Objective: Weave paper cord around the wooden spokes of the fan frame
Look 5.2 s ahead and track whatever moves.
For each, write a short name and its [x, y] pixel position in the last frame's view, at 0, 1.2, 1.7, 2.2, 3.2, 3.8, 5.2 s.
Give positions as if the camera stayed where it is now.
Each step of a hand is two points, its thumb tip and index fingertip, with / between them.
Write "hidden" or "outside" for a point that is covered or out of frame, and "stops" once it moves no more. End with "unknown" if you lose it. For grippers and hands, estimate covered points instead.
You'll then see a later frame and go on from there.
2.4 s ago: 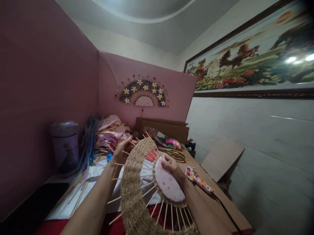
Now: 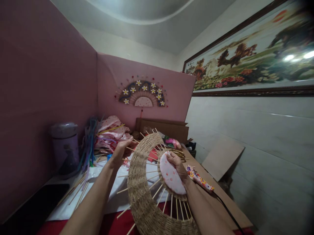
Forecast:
woven fan frame with wooden spokes: [156, 181] [157, 180] [158, 179] [159, 177] [162, 175] [162, 174] hidden
left hand: [134, 139]/[138, 145] [138, 144]/[137, 145] [139, 145]/[139, 147] [139, 141]/[139, 145] [136, 137]/[141, 146] [143, 144]/[143, 145] [142, 142]/[144, 144]
right hand: [167, 155]/[167, 157] [167, 154]/[168, 156] [168, 153]/[169, 155] [171, 152]/[171, 154] [175, 150]/[173, 152] [175, 150]/[174, 151] unknown

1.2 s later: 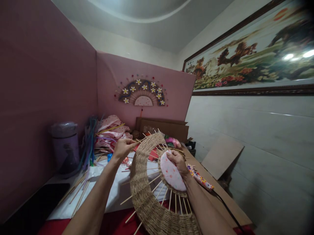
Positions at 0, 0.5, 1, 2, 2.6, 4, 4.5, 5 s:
woven fan frame with wooden spokes: [157, 180] [158, 178] [159, 176] [162, 174] [162, 173] hidden [165, 169] [165, 166]
ball of brown paper cord: hidden [127, 171] hidden hidden hidden [126, 173] [127, 175] [125, 181]
left hand: [138, 144]/[137, 145] [139, 145]/[140, 146] [139, 141]/[139, 145] [136, 136]/[141, 145] [143, 144]/[143, 144] [142, 141]/[144, 144] [142, 138]/[146, 147] [146, 145]/[146, 145]
right hand: [167, 153]/[168, 156] [169, 152]/[169, 155] [171, 151]/[171, 153] [175, 150]/[174, 151] [175, 149]/[174, 150] unknown

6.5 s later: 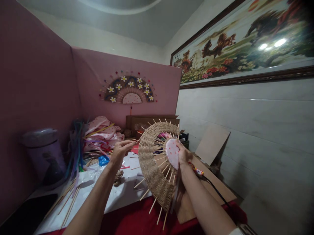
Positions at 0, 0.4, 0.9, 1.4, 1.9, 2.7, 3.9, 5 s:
woven fan frame with wooden spokes: [160, 160] [161, 159] [162, 156] [161, 153] [161, 152] [160, 153] [161, 148] [165, 144]
ball of brown paper cord: [118, 178] [120, 178] [122, 176] [123, 177] [125, 179] hidden hidden [130, 183]
left hand: [135, 143]/[137, 144] [131, 139]/[139, 144] [137, 141]/[140, 148] [139, 146]/[139, 148] [139, 149]/[141, 151] [138, 154]/[141, 156] stops
right hand: [176, 141]/[174, 142] [176, 141]/[173, 141] [178, 141]/[175, 142] [178, 141]/[179, 143] [179, 141]/[180, 144] [177, 142]/[176, 144] [172, 143]/[172, 142] [177, 141]/[178, 142]

